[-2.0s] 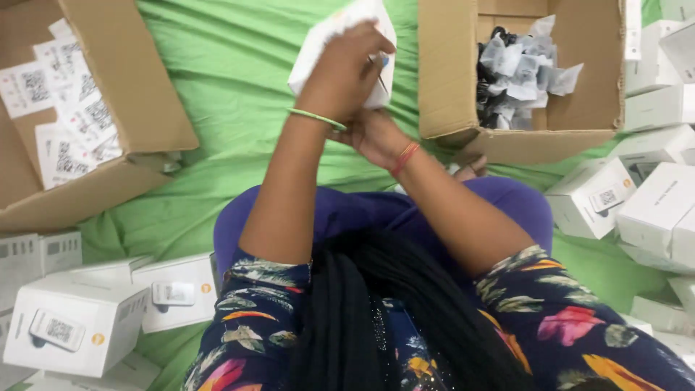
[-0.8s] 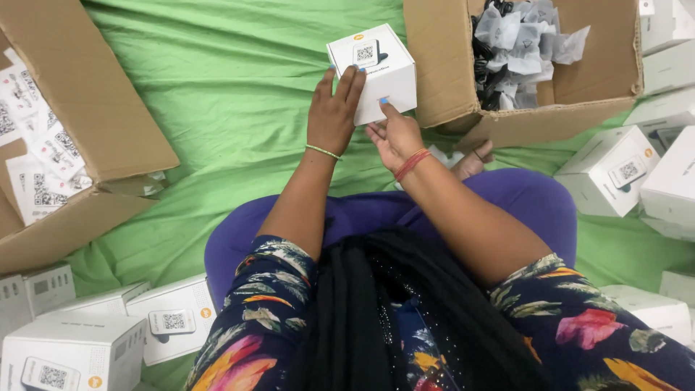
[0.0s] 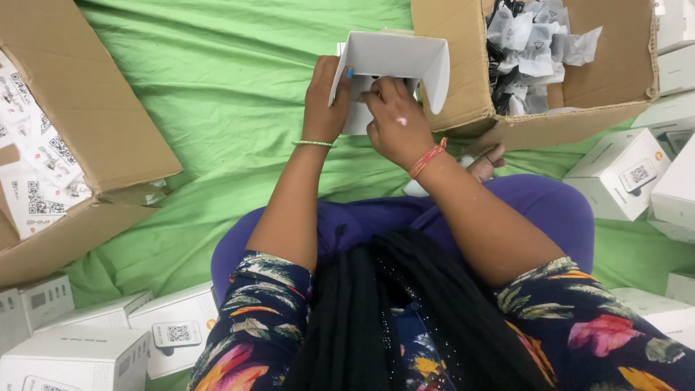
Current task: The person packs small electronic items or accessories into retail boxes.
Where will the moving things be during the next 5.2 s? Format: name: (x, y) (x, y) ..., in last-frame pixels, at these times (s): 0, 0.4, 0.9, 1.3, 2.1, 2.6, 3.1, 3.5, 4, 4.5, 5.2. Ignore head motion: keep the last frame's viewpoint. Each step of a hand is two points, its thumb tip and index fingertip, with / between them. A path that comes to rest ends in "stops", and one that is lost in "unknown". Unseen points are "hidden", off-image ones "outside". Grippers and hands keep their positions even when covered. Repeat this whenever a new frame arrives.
white retail box with QR picture: (382, 83) (382, 75) (393, 74) (395, 72) (398, 75) (393, 80) (408, 88) (399, 87) (391, 97) (381, 98) (376, 97)
wrapped charger with black cable: hidden hidden hidden hidden hidden (385, 109) (510, 74) (553, 22) hidden hidden hidden
left hand: (347, 72)/(348, 63) (346, 66)/(342, 57) (374, 97)/(356, 48) (375, 96)/(355, 47) (381, 100)/(360, 50) (370, 95)/(355, 51) (379, 99)/(399, 73) (523, 33)/(518, 5) (379, 137)/(351, 98) (376, 132)/(349, 101) (360, 116)/(339, 98)
right hand: (378, 120)/(364, 95) (379, 134)/(373, 108) (391, 96)/(386, 78) (372, 83)/(367, 67) (354, 90)/(357, 66) (383, 124)/(387, 91) (503, 110)/(494, 73) (544, 37)/(578, 3) (413, 126)/(398, 82) (415, 129)/(395, 90) (414, 131)/(392, 81)

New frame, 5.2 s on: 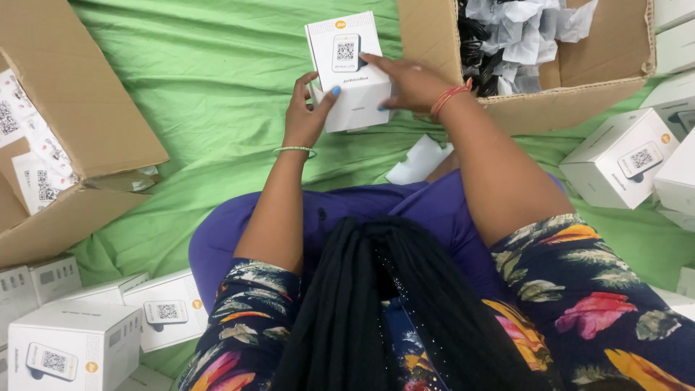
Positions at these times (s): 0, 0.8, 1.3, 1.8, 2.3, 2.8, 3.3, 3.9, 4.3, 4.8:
white retail box with QR picture: (349, 72) (354, 58) (349, 60) (348, 57) (345, 59) (342, 56) (332, 63) (339, 63) (333, 58) (338, 54)
left hand: (333, 93)/(312, 73) (334, 85)/(312, 51) (333, 85)/(316, 62) (323, 78)/(313, 57) (312, 77)/(311, 61) (335, 64)/(297, 27) (299, 60)/(289, 35) (303, 66)/(303, 42) (303, 62)/(298, 38) (309, 76)/(314, 45)
right hand: (390, 106)/(364, 53) (388, 65)/(368, 33) (370, 96)/(331, 63) (377, 86)/(342, 35) (366, 115)/(335, 45) (361, 65)/(337, 47) (344, 104)/(319, 80) (337, 100)/(325, 93) (342, 84)/(338, 72) (339, 69)/(333, 58)

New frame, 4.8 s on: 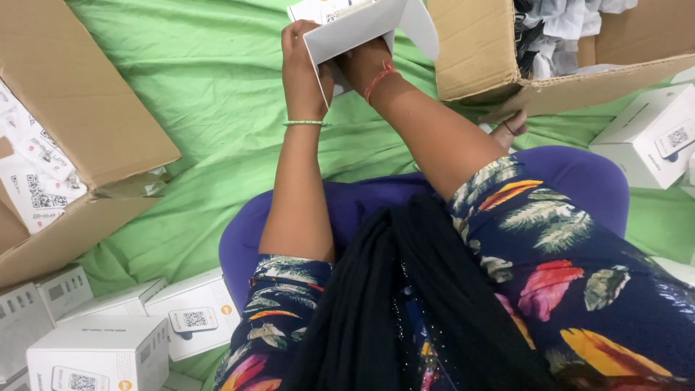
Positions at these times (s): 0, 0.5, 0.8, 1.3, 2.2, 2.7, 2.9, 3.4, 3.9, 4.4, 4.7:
white retail box with QR picture: (345, 37) (351, 55) (341, 60) (362, 33) (342, 36) outside outside outside hidden hidden hidden
left hand: (316, 63)/(321, 29) (320, 98)/(327, 35) (333, 126)/(318, 44) (317, 34)/(313, 21) (325, 58)/(294, 26) outside unknown
right hand: (346, 53)/(339, 41) (415, 77)/(404, 49) (392, 123)/(359, 52) (405, 23)/(395, 21) (369, 59)/(365, 23) (579, 9)/outside outside outside (525, 14)/outside outside outside/(77, 352)

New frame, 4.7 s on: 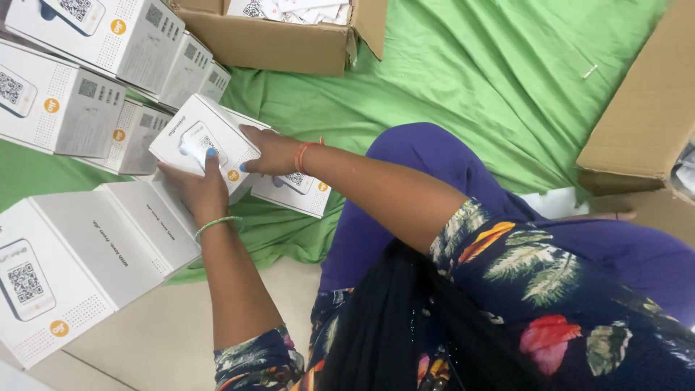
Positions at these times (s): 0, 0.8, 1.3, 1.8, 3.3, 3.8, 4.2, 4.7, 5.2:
white retail box with QR picture: (208, 147) (599, 73) (551, 82) (576, 85) (609, 73) (630, 76) (639, 74) (652, 106) outside
left hand: (209, 152)/(160, 158) (628, 86)/outside (576, 124)/(612, 89) (567, 137)/(620, 93) (619, 57)/(635, 26) (641, 49)/(653, 21) (641, 51)/(653, 25) (566, 91)/(625, 53) outside
right hand: (244, 170)/(244, 126) (624, 131)/(639, 109) (544, 150)/(556, 131) (605, 127)/(595, 128) (599, 110)/(611, 84) (580, 82)/(596, 68) (591, 95)/(604, 74) outside outside

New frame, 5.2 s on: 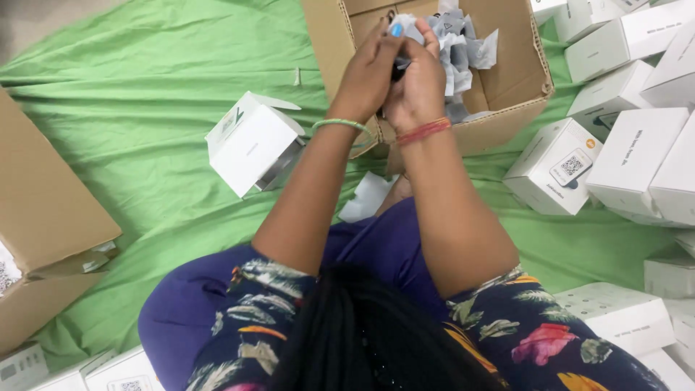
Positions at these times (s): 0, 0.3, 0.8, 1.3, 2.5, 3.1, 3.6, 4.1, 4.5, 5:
white retail box with QR picture: (255, 144) (255, 144) (245, 155) (240, 154) (212, 151) (238, 158) (216, 144) (213, 144) (214, 140) (216, 130)
left hand: (389, 41)/(383, 17) (334, 110)/(316, 60) (267, 199)/(228, 149) (242, 167)/(212, 151) (205, 152)/(174, 121) (241, 217)/(228, 162) (210, 158)/(197, 145) (198, 146)/(196, 141) (193, 143)/(195, 139) (207, 149)/(199, 137)
right hand: (397, 34)/(408, 14) (364, 42)/(380, 19) (282, 165)/(259, 132) (292, 151)/(277, 121) (274, 139)/(243, 87) (316, 167)/(262, 148) (270, 146)/(257, 113) (264, 118)/(255, 104) (266, 121)/(258, 104) (274, 135)/(256, 103)

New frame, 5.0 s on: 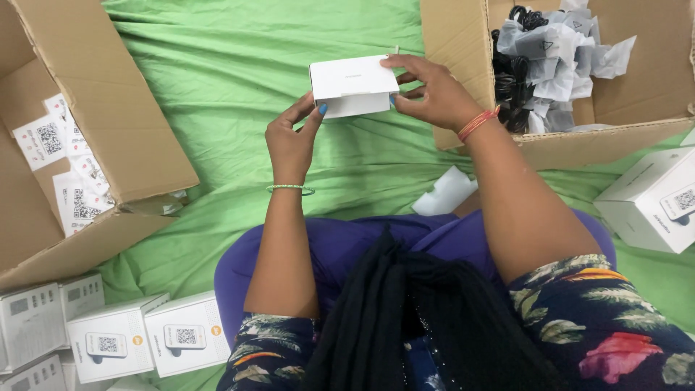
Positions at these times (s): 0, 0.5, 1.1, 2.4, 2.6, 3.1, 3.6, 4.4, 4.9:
white retail box with QR picture: (187, 333) (187, 333) (187, 333) (187, 333) (187, 333) (187, 333) (249, 298) (347, 53) (368, 66)
left hand: (321, 107)/(311, 93) (336, 116)/(317, 97) (336, 122)/(322, 106) outside outside (60, 328)/outside (182, 332)/(192, 326) (328, 89)/(305, 33) (347, 136)/(348, 84)
right hand: (393, 101)/(383, 63) (383, 109)/(387, 67) (383, 132)/(384, 88) unknown

